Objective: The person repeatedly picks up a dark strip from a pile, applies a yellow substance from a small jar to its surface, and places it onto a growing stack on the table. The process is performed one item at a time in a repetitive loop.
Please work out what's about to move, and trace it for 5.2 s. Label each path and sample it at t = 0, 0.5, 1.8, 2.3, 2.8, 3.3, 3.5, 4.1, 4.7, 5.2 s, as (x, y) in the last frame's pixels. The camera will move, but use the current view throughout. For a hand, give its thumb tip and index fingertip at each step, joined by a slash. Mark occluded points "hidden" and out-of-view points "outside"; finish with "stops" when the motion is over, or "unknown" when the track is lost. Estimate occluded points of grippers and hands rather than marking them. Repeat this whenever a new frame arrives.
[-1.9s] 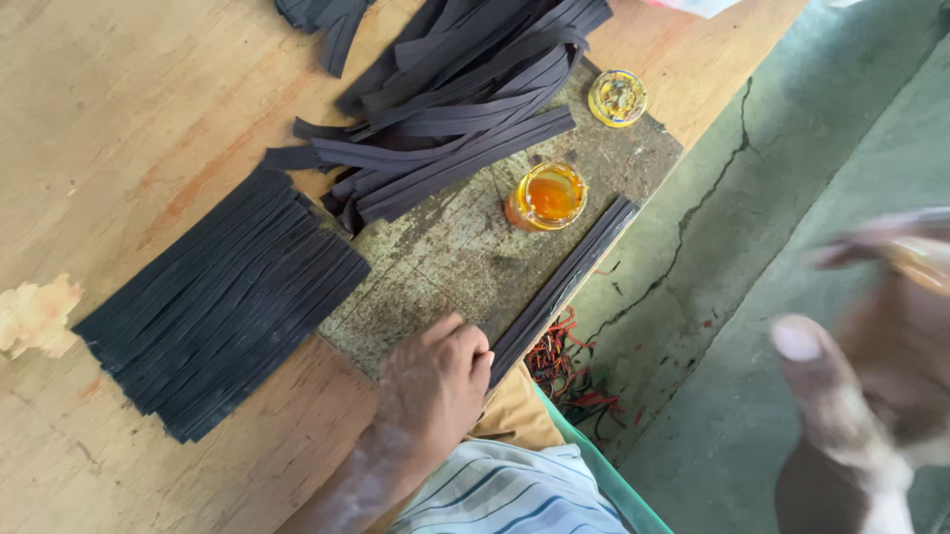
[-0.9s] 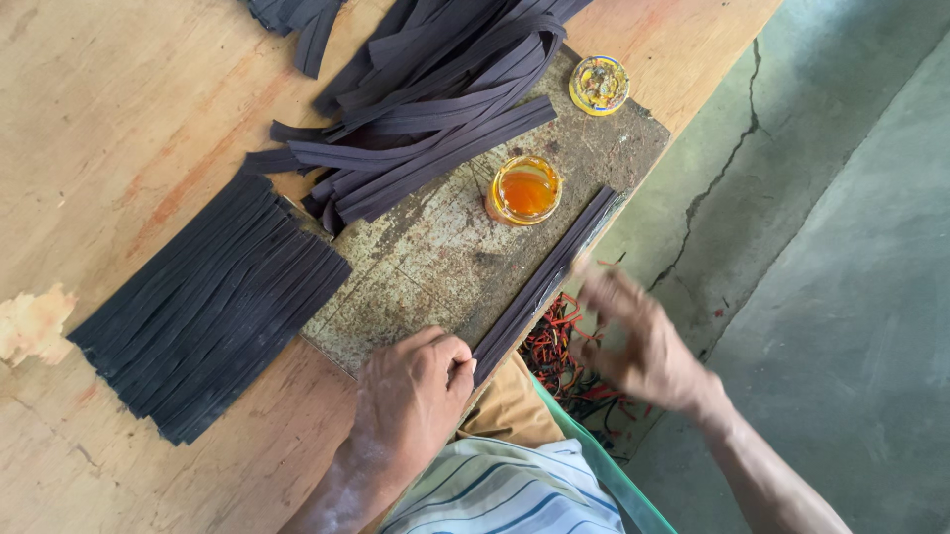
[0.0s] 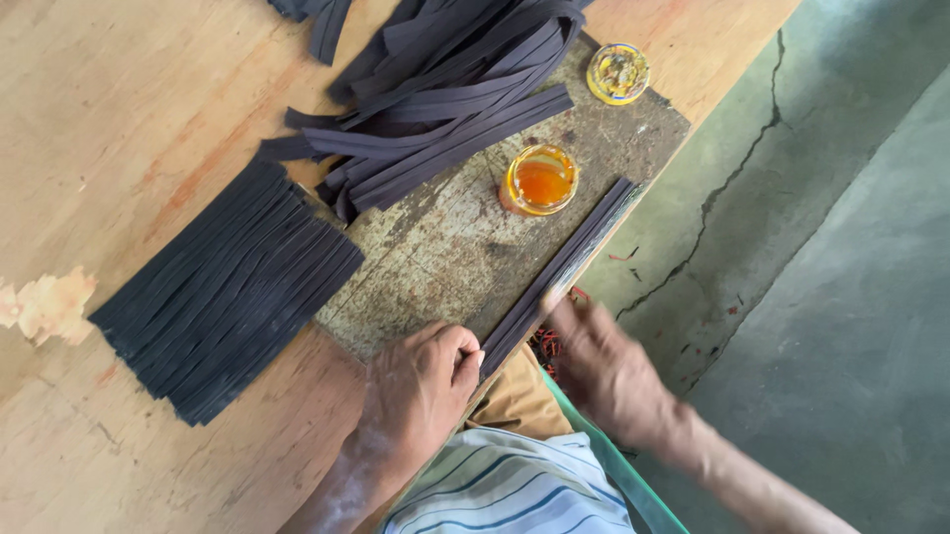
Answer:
dark zipper strip: (548, 279) (545, 281) (535, 302) (534, 303) (547, 286) (549, 281) stops
right hand: (565, 363)/(548, 297) (561, 404)/(524, 340) (579, 242)/(538, 192) (601, 244)/(571, 205) (617, 287)/(636, 199) (603, 302)/(621, 206) (588, 342)/(584, 261) (567, 359)/(557, 288) (558, 408)/(511, 358) (596, 346)/(547, 300)

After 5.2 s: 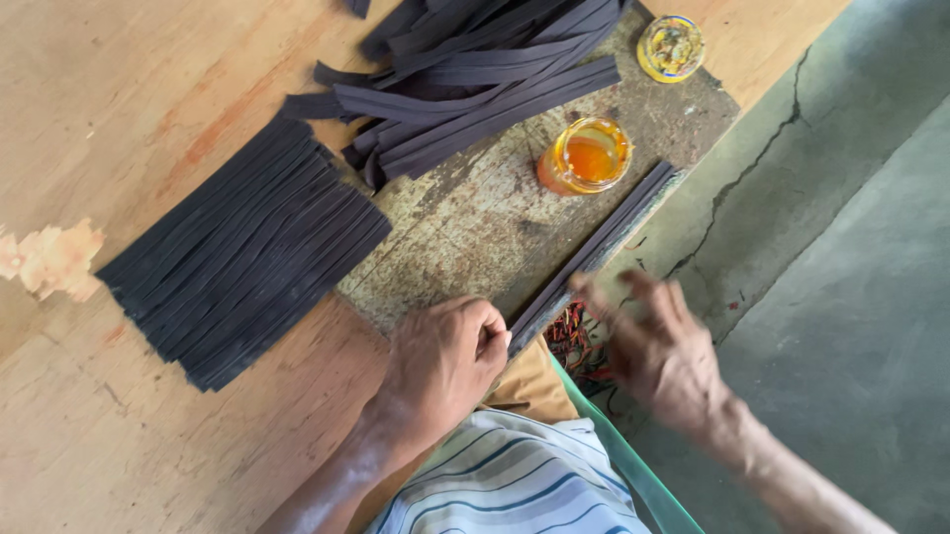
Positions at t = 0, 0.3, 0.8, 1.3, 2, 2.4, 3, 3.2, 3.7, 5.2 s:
dark zipper strip: (582, 263) (585, 261) (588, 264) (571, 294) (589, 257) (587, 265) (584, 265) (584, 261) (584, 253) (571, 279)
left hand: (504, 337)/(494, 337) (506, 344)/(496, 339) (487, 373)/(500, 348) (505, 335)/(473, 238) (528, 321)/(490, 243) (528, 336)/(499, 268) (522, 342)/(493, 289) (520, 343)/(492, 290) (520, 341)/(492, 289) (511, 324)/(477, 266)
right hand: (619, 336)/(578, 286) (687, 255)/(677, 179) (560, 319)/(502, 255) (588, 317)/(579, 217) (683, 181)/(739, 131) (677, 191)/(736, 137) (671, 193)/(716, 126) (642, 221)/(724, 125) (624, 234)/(717, 125) (641, 230)/(613, 162)

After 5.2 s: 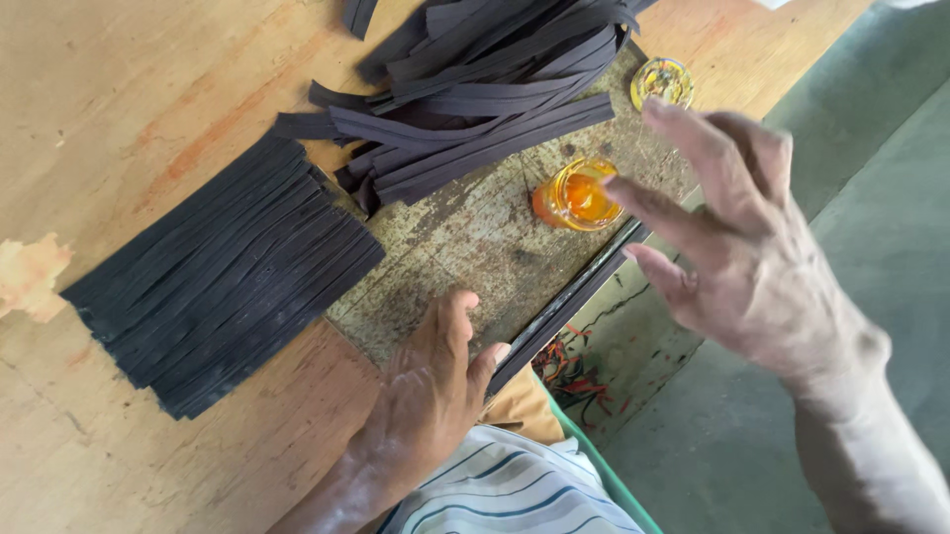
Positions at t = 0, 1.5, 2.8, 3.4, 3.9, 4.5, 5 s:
dark zipper strip: (564, 307) (579, 293) (572, 287) (572, 287) (572, 287) (576, 295) (599, 294)
left hand: (504, 351)/(470, 292) (513, 324)/(495, 276) (497, 321)/(491, 282) (464, 312)/(455, 268) (424, 308)/(431, 277) (509, 313)/(501, 295) (563, 312)/(572, 264)
right hand: (635, 262)/(610, 198) (620, 341)/(649, 246) (543, 396)/(538, 338) (568, 410)/(521, 365) (561, 426)/(507, 379) (665, 202)/(706, 152) (678, 250)/(726, 174)

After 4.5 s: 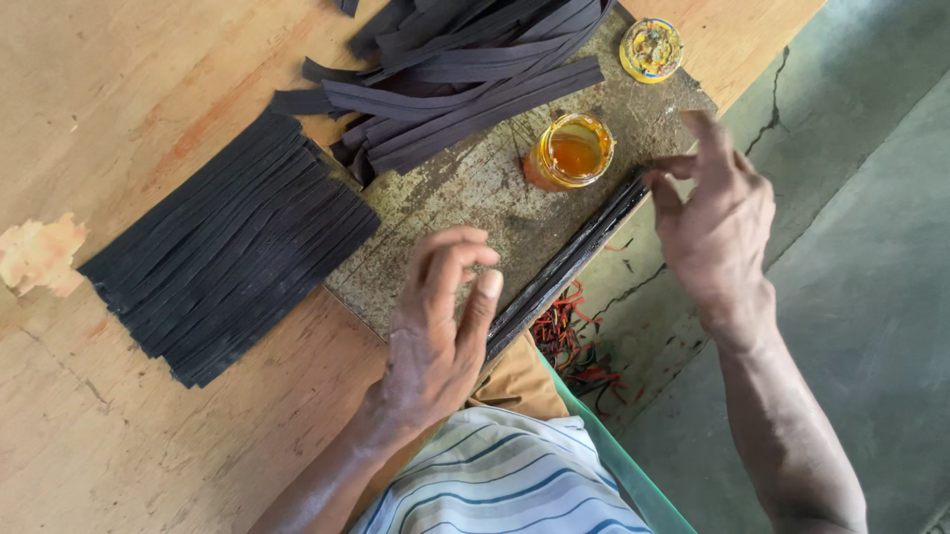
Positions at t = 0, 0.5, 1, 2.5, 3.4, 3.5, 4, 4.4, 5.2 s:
dark zipper strip: (567, 263) (584, 253) (636, 256) (179, 194) (182, 188) (180, 189) (184, 198) stops
left hand: (497, 274)/(489, 258) (547, 267)/(559, 226) (513, 322)/(516, 239) (105, 273)/(38, 249) (127, 262)/(45, 242) (129, 261)/(43, 240) (58, 267)/outside (6, 275)/(55, 184) (416, 187)/(403, 147)
right hand: (654, 169)/(691, 115) (664, 211)/(708, 131) (765, 206)/(811, 140) (295, 106)/(271, 27) (287, 106)/(249, 19) (285, 107)/(246, 22) (268, 61)/(218, 11) (266, 91)/(217, 29) (399, 113)/(428, 7)

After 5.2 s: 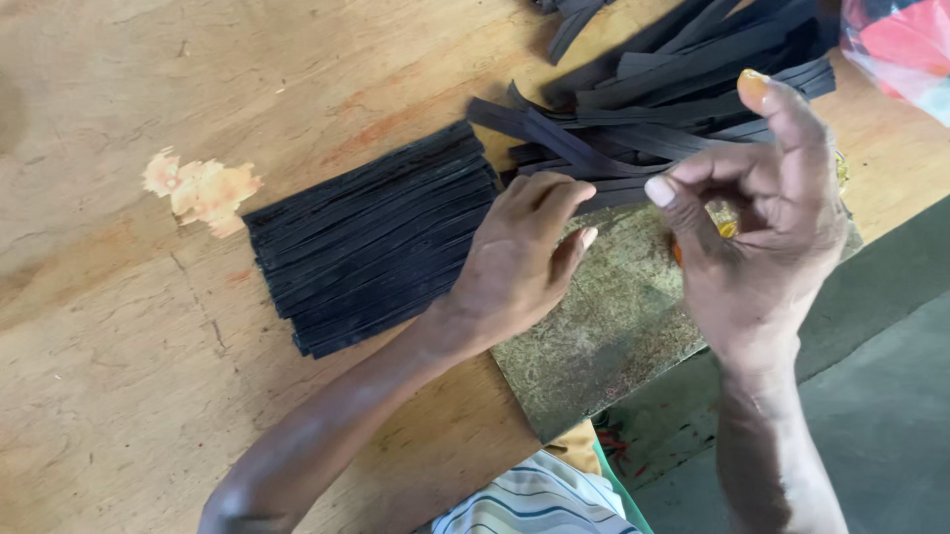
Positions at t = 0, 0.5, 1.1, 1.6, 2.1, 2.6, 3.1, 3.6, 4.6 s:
dark zipper strip: (631, 194) (656, 186) (682, 166) (686, 153) (702, 136) (789, 312) (724, 357) stops
left hand: (595, 235)/(588, 192) (599, 196)/(617, 184) (620, 183)/(615, 167) (621, 170)/(628, 134) (598, 149)/(615, 132) (620, 353)/(614, 303) (633, 395)/(624, 339) (633, 395)/(625, 339) (629, 392)/(617, 335)
right hand: (651, 179)/(747, 105) (656, 213)/(691, 109) (682, 154)/(676, 104) (700, 147)/(710, 89) (778, 138)/(811, 74) (918, 291)/outside (820, 295)/(899, 264) (810, 295)/(891, 260) (742, 334)/(894, 272)

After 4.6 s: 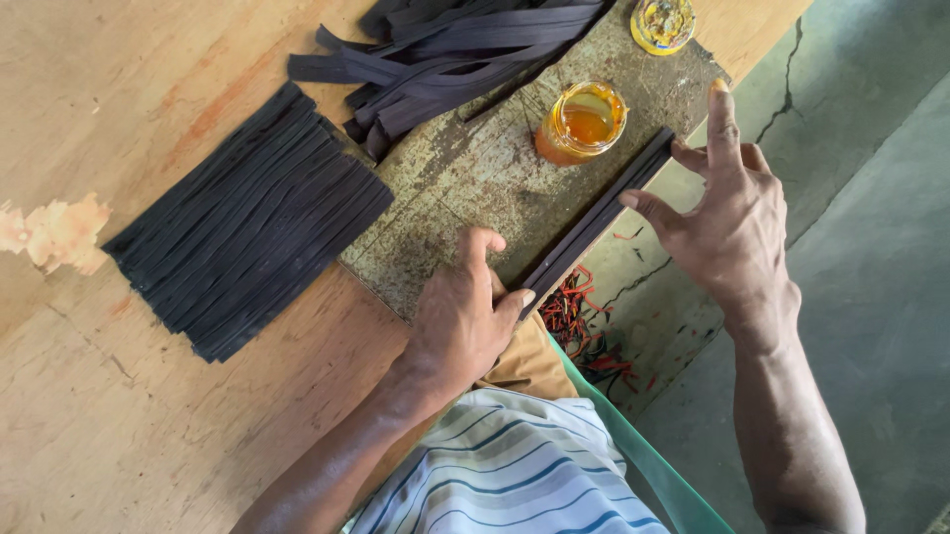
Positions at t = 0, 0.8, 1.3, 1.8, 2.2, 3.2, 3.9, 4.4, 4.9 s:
left hand: (528, 294)/(497, 242) (521, 307)/(549, 254) (542, 289)/(567, 238) (533, 284)/(575, 250) (529, 267)/(575, 227) (558, 243)/(596, 204) (557, 244)/(590, 204) stops
right hand: (624, 204)/(732, 86) (656, 163)/(744, 62) (633, 219)/(616, 128) (617, 184)/(594, 123) (679, 177)/(692, 118) (635, 261)/(680, 151) (612, 268)/(673, 153) (607, 279)/(642, 192) (607, 311)/(577, 253)

